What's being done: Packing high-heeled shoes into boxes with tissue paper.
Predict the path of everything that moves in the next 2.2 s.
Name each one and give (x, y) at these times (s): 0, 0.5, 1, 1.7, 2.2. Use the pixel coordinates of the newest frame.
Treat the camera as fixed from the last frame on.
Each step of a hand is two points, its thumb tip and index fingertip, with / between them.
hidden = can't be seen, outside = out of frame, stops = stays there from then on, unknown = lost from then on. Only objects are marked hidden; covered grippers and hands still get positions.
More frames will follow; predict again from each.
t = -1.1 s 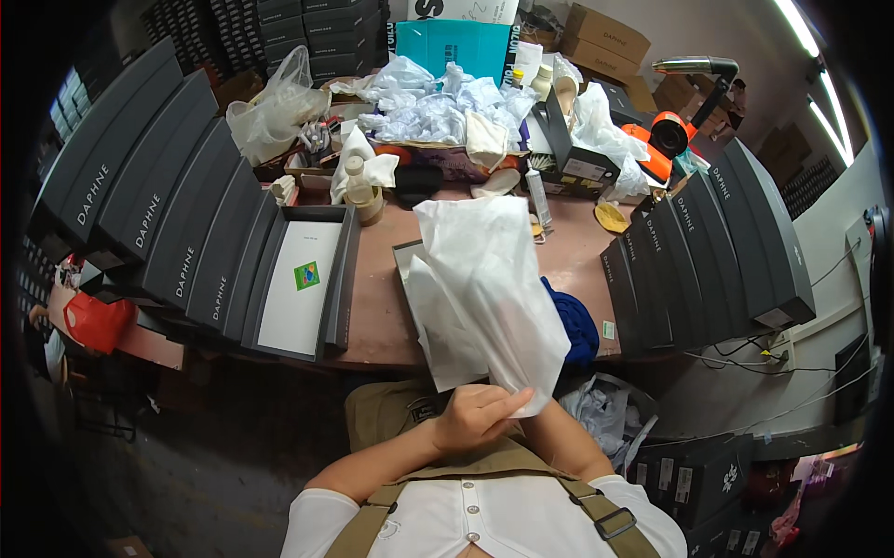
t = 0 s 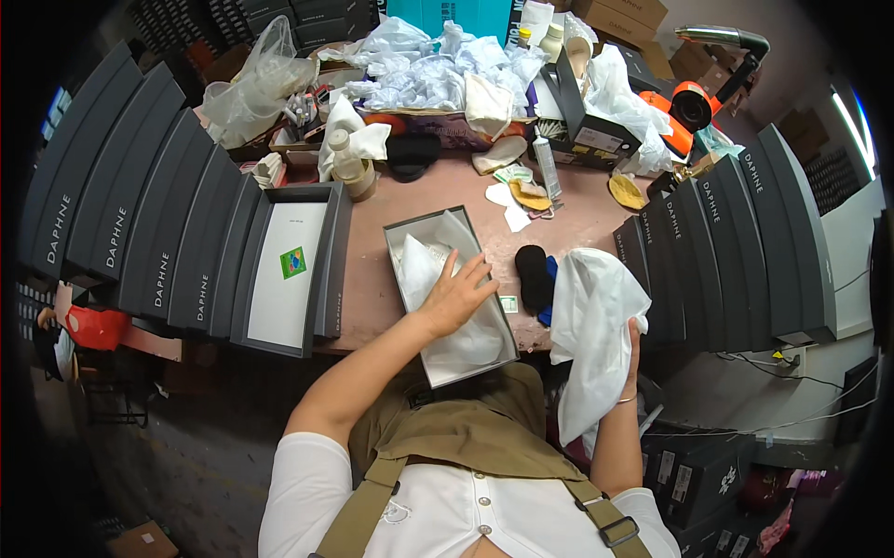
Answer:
shoe wrapped in white tissue bag: (595, 328) (480, 267) (443, 278) hidden hidden
dark gray shoebox base: (450, 297) (450, 297) (450, 297) (451, 294) (444, 278)
gray shoebox lid with white interior: (288, 268) (288, 268) (290, 261) (450, 287) (456, 276)
left hand: (478, 300)/(492, 286) (456, 313)/(466, 291) (336, 295)/(321, 283) (418, 306)/(400, 285) (393, 288)/(424, 266)
right hand: (633, 319)/(599, 303) (492, 248)/(493, 226) (458, 266)/(447, 245) (480, 271)/(497, 285) (482, 335)/(503, 265)

